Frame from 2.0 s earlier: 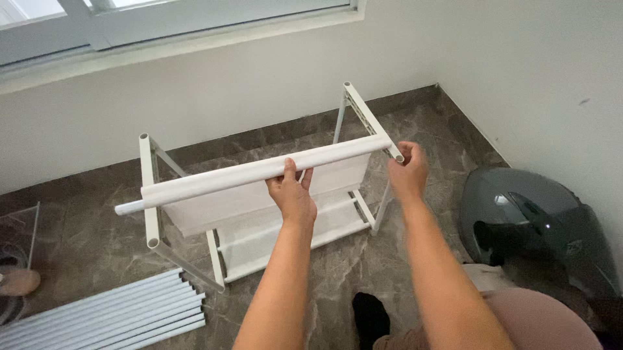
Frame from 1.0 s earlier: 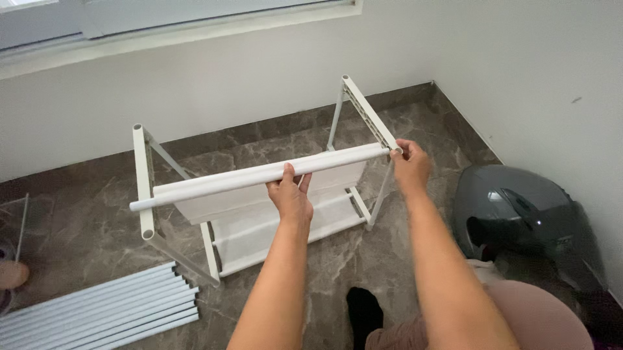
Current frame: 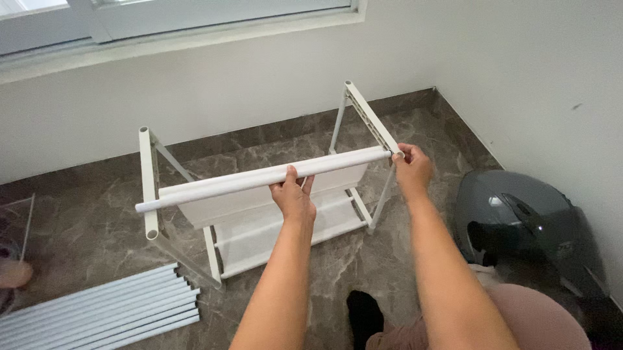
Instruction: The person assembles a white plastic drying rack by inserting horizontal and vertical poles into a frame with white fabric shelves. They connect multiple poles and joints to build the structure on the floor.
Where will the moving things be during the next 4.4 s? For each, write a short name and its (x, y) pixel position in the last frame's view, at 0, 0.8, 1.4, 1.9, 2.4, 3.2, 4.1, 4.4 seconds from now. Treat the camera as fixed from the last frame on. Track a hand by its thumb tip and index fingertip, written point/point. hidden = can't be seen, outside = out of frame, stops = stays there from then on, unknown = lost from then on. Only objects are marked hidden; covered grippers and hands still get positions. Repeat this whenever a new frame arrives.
white fabric shelf with pole: (269, 192) (269, 192) (272, 193) (283, 190) (289, 192) (290, 191) (295, 192) (297, 191)
left hand: (292, 169)/(284, 168) (293, 169)/(283, 167) (295, 171)/(287, 168) (306, 164)/(307, 174) (282, 226)/(282, 227) (177, 230)/(161, 211) (173, 232)/(160, 225) (173, 234)/(159, 226)
right hand: (396, 157)/(399, 147) (396, 158)/(399, 148) (396, 159)/(400, 150) (212, 199)/(197, 180) (198, 204)/(182, 195) (187, 214)/(172, 207) (195, 223)/(188, 216) (194, 217)/(188, 213)

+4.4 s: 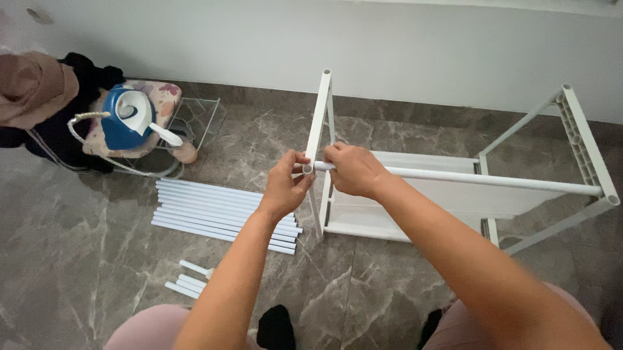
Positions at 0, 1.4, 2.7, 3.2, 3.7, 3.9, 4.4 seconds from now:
white plastic rack frame: (430, 193) (429, 194) (430, 193) (429, 194) (406, 206) (399, 197) (399, 197)
white fabric shelf with pole: (445, 191) (443, 193) (444, 192) (443, 193) (426, 209) (415, 201) (416, 201)
left hand: (312, 176)/(306, 164) (314, 175)/(307, 158) (313, 176)/(308, 159) (318, 176)/(312, 159) (313, 126)/(316, 134) (310, 123)/(304, 135) (310, 123)/(305, 138)
right hand: (336, 170)/(331, 164) (332, 172)/(330, 165) (334, 171)/(331, 163) (329, 174)/(322, 161) (561, 151)/(566, 158) (594, 174)/(584, 190) (573, 171)/(559, 191)

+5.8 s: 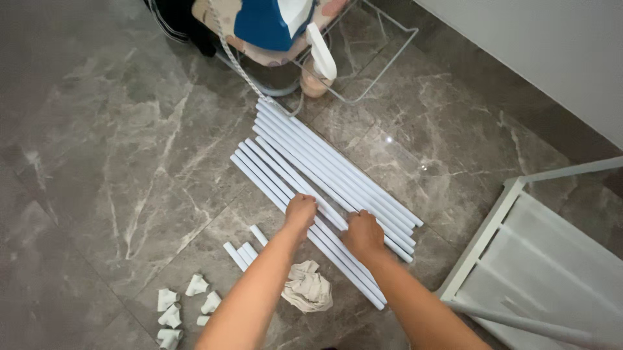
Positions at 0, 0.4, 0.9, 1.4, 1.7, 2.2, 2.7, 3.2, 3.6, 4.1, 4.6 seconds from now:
white plastic rack frame: (550, 272) (550, 272) (550, 272) (513, 278) (511, 273) (508, 275) (523, 280) (551, 285) (562, 295) (569, 295) (572, 296)
long white pole: (319, 206) (397, 225) hidden outside outside outside outside outside outside outside outside
left hand: (311, 202)/(315, 202) (268, 147)/(259, 161) outside outside outside outside outside outside/(619, 178) outside outside outside
right hand: (343, 236)/(351, 222) (392, 235)/(394, 219) outside outside outside outside outside outside outside outside outside

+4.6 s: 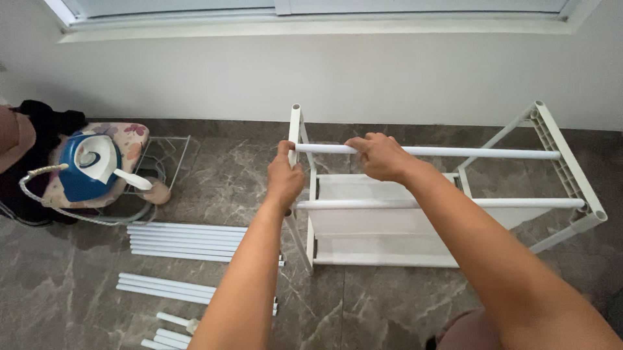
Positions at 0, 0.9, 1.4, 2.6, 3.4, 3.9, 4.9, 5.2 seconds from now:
left hand: (297, 164)/(293, 147) (297, 167)/(297, 152) (301, 160)/(291, 148) (304, 164)/(292, 148) (307, 166)/(293, 151) (303, 157)/(294, 138) (211, 249)/(210, 244) (205, 248)/(201, 246)
right hand: (364, 157)/(348, 144) (367, 163)/(348, 153) (368, 166)/(351, 155) (370, 163)/(352, 153) (364, 167)/(347, 149) (354, 157)/(337, 145) (243, 231)/(244, 223) (243, 235)/(243, 226)

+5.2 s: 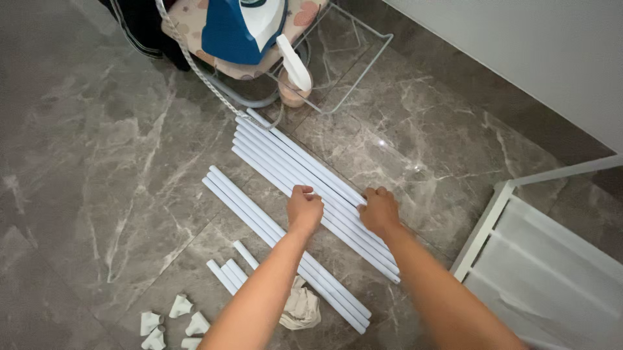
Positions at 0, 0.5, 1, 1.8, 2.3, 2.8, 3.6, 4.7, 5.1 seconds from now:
white fabric shelf with pole: outside outside outside outside (582, 348) outside outside outside outside
long white pole: (329, 175) (362, 208) outside outside outside outside outside outside hidden
left hand: (316, 197)/(310, 190) (289, 172)/(289, 180) (620, 5)/(581, 48) outside (543, 263)/(519, 255) outside outside unknown
right hand: (361, 208)/(364, 195) (396, 251)/(392, 229) outside outside outside outside outside outside outside

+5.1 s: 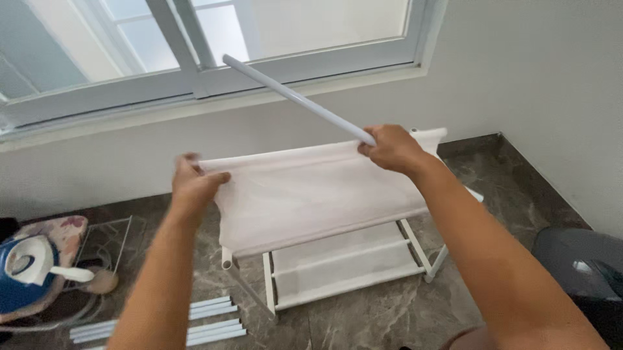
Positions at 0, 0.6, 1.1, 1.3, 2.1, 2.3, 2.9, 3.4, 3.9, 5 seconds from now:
white fabric shelf with pole: (323, 194) (335, 188) (339, 192) (337, 194) (338, 191) (336, 188) (334, 187) (335, 187) (334, 187) (330, 182)
long white pole: (358, 133) (480, 94) outside outside outside outside outside outside (611, 89) (459, 111)
left hand: (229, 174)/(202, 156) (370, 138)/(378, 129) (353, 158)/(355, 152) (352, 160)/(352, 154) (350, 157)/(353, 150) (349, 153)/(351, 145) (346, 151)/(349, 145) (346, 150)/(348, 144) (345, 149)/(347, 145) (369, 133)/(374, 125)
right hand: (359, 147)/(360, 139) (470, 74)/(459, 85) outside/(615, 62) outside/(622, 60) outside/(612, 58) outside/(609, 46) (617, 69)/(613, 57) (621, 75)/(615, 65) (594, 93)/(590, 82) (518, 92)/(505, 103)

